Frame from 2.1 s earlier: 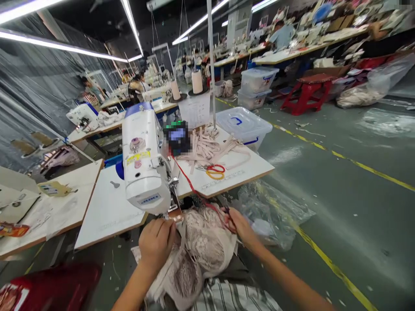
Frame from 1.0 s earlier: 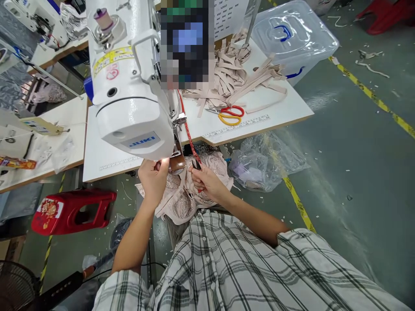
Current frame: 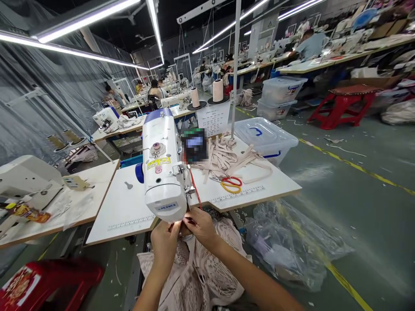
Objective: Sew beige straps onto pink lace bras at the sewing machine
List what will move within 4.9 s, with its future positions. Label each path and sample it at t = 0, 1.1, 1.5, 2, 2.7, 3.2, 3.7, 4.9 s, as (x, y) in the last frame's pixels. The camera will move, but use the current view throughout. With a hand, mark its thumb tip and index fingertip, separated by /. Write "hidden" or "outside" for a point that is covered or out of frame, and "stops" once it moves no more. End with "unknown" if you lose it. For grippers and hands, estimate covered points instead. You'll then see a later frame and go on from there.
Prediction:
pink lace bra with beige strap: (198, 268) (209, 268) (202, 273) (201, 264) (205, 256) (207, 252) (206, 252) (208, 264)
black thread snips on red cord: hidden (224, 232) (203, 245) (202, 243) hidden hidden hidden hidden
left hand: (177, 220)/(176, 227) (187, 229)/(189, 233) (193, 235)/(194, 239) (192, 233)/(192, 237) (184, 220)/(185, 231) (186, 220)/(185, 231) (187, 219)/(184, 225) (194, 267)/(191, 267)
right hand: (184, 218)/(181, 220) (225, 224)/(220, 234) (203, 235)/(204, 250) (205, 234)/(202, 247) (233, 233)/(234, 225) (234, 237)/(234, 229) (214, 226)/(210, 223) (205, 199)/(206, 199)

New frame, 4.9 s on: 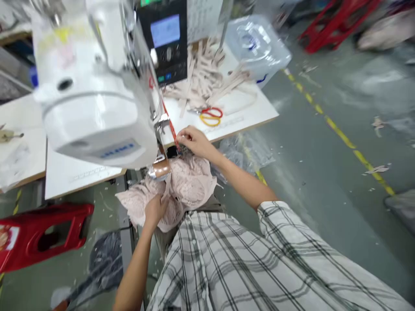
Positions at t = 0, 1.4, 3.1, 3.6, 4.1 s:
pink lace bra with beige strap: (182, 190) (185, 195) (168, 183) (170, 182) (174, 179)
left hand: (170, 196)/(167, 195) (174, 186)/(168, 201) (155, 176)/(157, 166) stops
right hand: (179, 132)/(180, 133) (175, 63)/(179, 66) unknown

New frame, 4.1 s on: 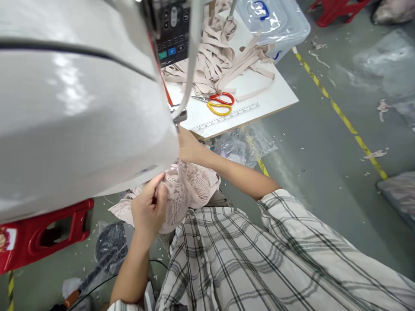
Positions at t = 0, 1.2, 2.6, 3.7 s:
left hand: (163, 186)/(163, 174) (162, 187)/(154, 178) (184, 186)/(177, 167) (158, 172)/(154, 176)
right hand: (158, 145)/(157, 143) (165, 143)/(162, 142) (162, 140)/(162, 140) (162, 138)/(160, 135)

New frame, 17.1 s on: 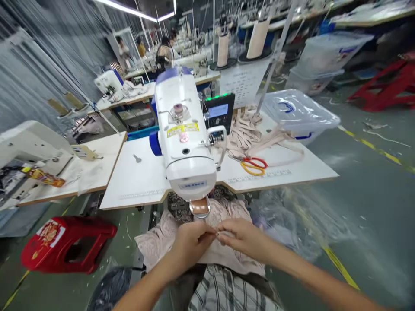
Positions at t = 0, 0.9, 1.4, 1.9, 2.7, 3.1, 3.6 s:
pink lace bra with beige strap: (220, 246) (220, 252) (213, 235) (215, 233) (217, 234) (210, 227) (217, 223)
left hand: (213, 235)/(217, 237) (209, 229)/(209, 234) (188, 220)/(199, 212) (192, 218)/(198, 210) (200, 221)/(201, 210) (189, 214)/(199, 211) (201, 216)/(205, 205)
right hand: (220, 237)/(219, 242) (215, 228)/(213, 230) (204, 208)/(210, 213) (205, 207)/(205, 206) (209, 210)/(205, 208) (210, 212)/(206, 206) (214, 204)/(207, 197)

